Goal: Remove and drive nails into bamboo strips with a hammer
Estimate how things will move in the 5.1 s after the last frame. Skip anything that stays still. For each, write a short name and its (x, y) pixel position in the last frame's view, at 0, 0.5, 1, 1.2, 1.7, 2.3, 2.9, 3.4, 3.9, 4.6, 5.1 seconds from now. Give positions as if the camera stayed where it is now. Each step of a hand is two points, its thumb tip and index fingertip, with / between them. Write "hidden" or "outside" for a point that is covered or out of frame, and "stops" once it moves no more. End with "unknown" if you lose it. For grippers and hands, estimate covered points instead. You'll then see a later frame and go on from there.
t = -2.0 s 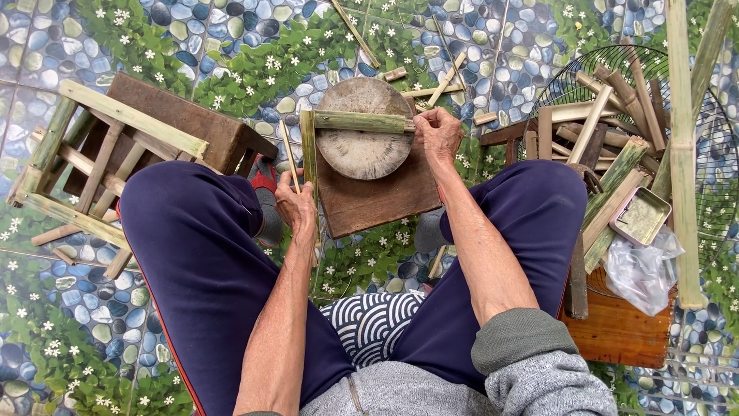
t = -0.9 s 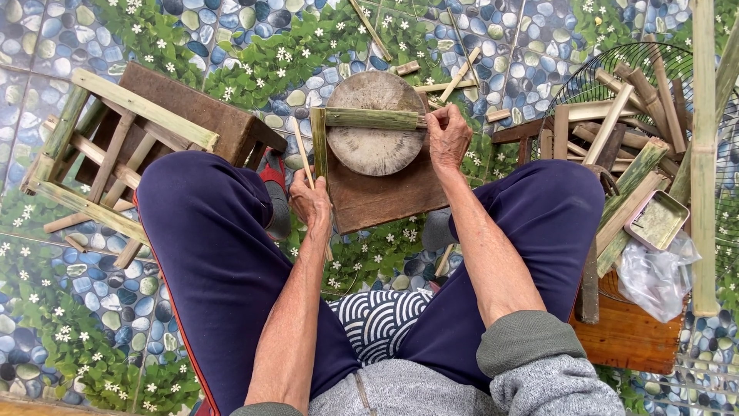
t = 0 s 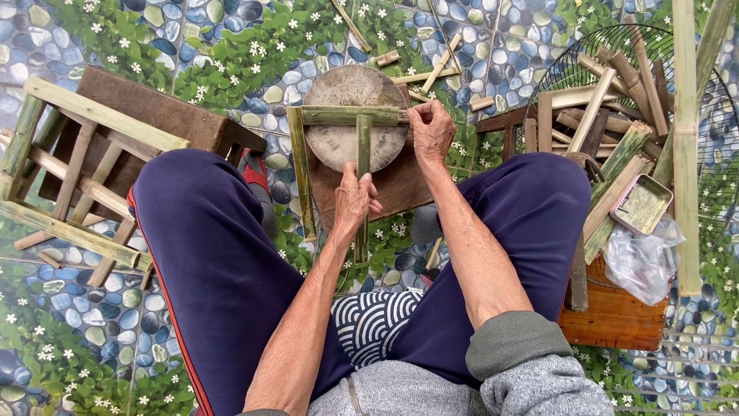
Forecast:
green bamboo strip: (364, 179) (388, 182) (399, 173) (401, 173) (405, 173) (405, 172) (407, 169) (401, 171) (349, 200) (350, 199) (346, 204)
left hand: (365, 174)/(366, 171) (385, 175)/(393, 172) (397, 172)/(404, 169) (399, 172)/(405, 170) (402, 172)/(408, 169) (402, 171)/(408, 168) (405, 170)/(410, 166) (396, 173)/(404, 171) (350, 186)/(355, 192) (350, 186)/(354, 191) (364, 171)/(366, 164)
right hand: (408, 110)/(413, 111) (427, 95)/(429, 100) (420, 108)/(425, 110) (419, 107)/(421, 108) (420, 107)/(423, 108) (414, 107)/(417, 107) (413, 104)/(416, 105) (411, 106)/(416, 106) (387, 137)/(388, 137) stops

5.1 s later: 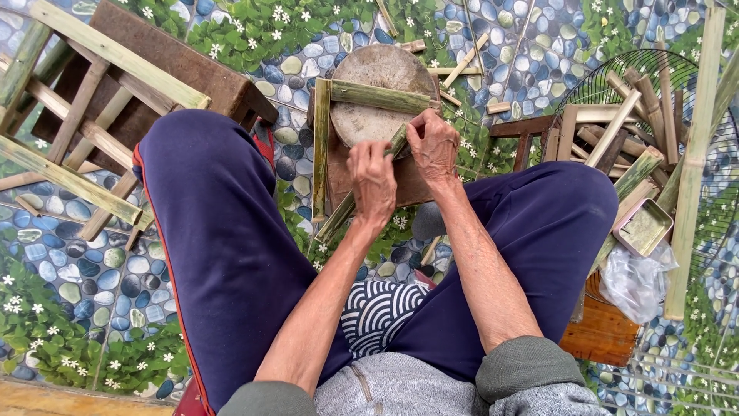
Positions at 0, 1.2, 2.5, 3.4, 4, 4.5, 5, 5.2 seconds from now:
claw hammer with wooden handle: (596, 272) (596, 272) (596, 272) (596, 272) (584, 230) (649, 187) (452, 172) (447, 170)
left hand: (385, 156)/(389, 148) (404, 133)/(402, 129) (398, 132)/(403, 127) (405, 128)/(405, 128) stops
right hand: (408, 125)/(413, 126) (403, 125)/(412, 123) (396, 129)/(405, 123) (642, 156)/(653, 149) (570, 217)/(586, 218) (638, 180)/(657, 133) (435, 152)/(451, 142) (431, 153)/(449, 138)

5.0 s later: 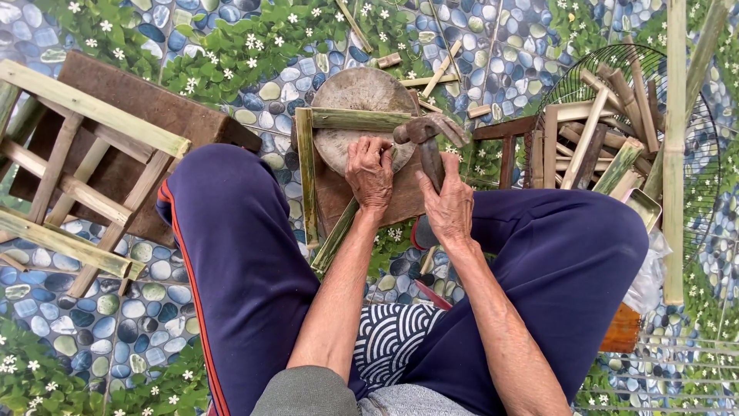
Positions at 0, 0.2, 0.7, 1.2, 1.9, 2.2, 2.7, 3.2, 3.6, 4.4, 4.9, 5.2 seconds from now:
L-shaped joined bamboo strips: (338, 119) (338, 119) (338, 119) (338, 119) (338, 119) (338, 119) (338, 119) (338, 119) (325, 129) (365, 5) (661, 117) (616, 144)
claw hammer with wooden handle: (440, 191) (435, 189) (435, 188) (437, 186) (642, 192) (585, 215) (584, 199) (580, 172) stops
right hand: (421, 171)/(436, 159) (418, 173)/(433, 156) (419, 171)/(434, 152) (421, 168)/(438, 155) (654, 122)/(641, 119) (572, 181)/(574, 189) (577, 166)/(573, 177) (397, 116)/(395, 112) (339, 142)/(339, 126) (400, 50)/(405, 32) (643, 132)/(643, 141) (603, 152)/(602, 163)

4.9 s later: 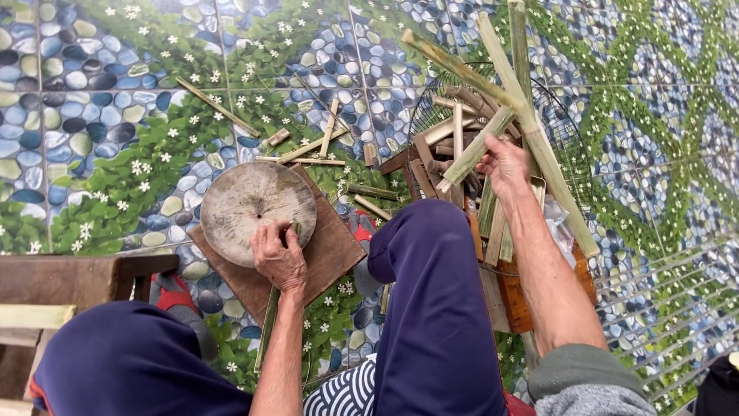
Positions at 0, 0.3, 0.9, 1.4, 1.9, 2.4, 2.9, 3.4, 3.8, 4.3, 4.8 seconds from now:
L-shaped joined bamboo strips: (497, 119) (487, 143) (474, 154) stops
claw hammer with wooden handle: (456, 191) (456, 191) (464, 209) (494, 264) (318, 311) (293, 287) (295, 284) (291, 285) (288, 284) (281, 293) (290, 288)
right hand: (489, 135)/(494, 141) (480, 153)/(484, 161) (445, 215)/(457, 201) (461, 218)/(458, 204) (340, 244)/(353, 217) (312, 252)/(316, 229) (314, 253)/(317, 227) (316, 254)/(316, 230) (319, 249)/(317, 225) (312, 255)/(312, 237) (316, 255)/(319, 232)

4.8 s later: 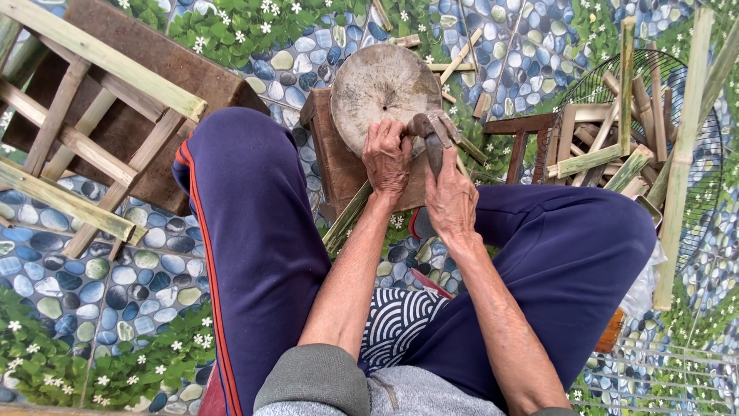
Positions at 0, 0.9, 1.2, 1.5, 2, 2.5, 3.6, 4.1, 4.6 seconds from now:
claw hammer with wooden handle: (442, 179) (446, 180) (449, 176) (448, 180) (448, 185) (450, 193) (454, 189) (446, 187) (437, 189)
left hand: (407, 136)/(404, 138) (409, 134)/(406, 135) (409, 133)/(408, 135) (408, 135)/(406, 135) (405, 136)/(400, 134) (388, 171)/(404, 143) stops
right hand: (429, 168)/(443, 148) (430, 166)/(448, 141) (436, 160)/(451, 139) (434, 166)/(449, 144) (434, 167)/(450, 149) (435, 165)/(452, 148) (437, 161)/(464, 136) (430, 164)/(448, 142) (420, 169)/(436, 142)

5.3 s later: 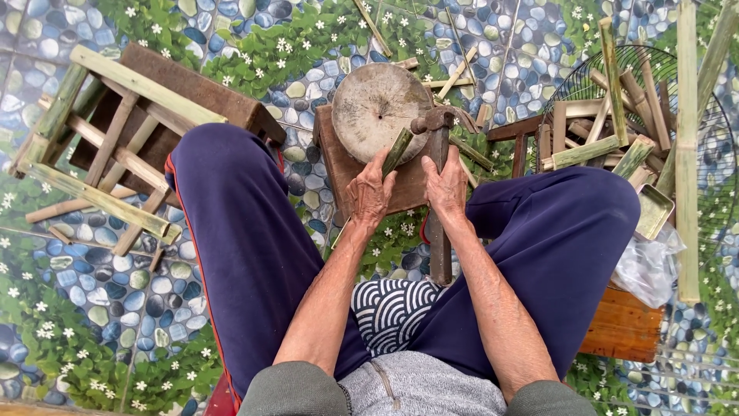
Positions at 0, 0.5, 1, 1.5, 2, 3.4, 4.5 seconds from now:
green bamboo strip: (372, 185) (396, 161) (440, 151) (427, 166) (439, 161) (463, 180) (425, 164)
claw hammer with wooden handle: (440, 194) (425, 203) (407, 212) (389, 210) stops
left hand: (395, 174)/(392, 149) (408, 135)/(411, 114) (453, 147)/(472, 108) (465, 146)/(458, 130) (466, 156)/(461, 148) (487, 170)/(481, 157) (445, 128)/(436, 124)
right hand: (426, 159)/(436, 156) (426, 173)/(437, 171) (422, 182)/(428, 188) (425, 179)/(427, 190) (497, 99)/(514, 75) (518, 102)/(509, 89) (704, 250)/(699, 242)

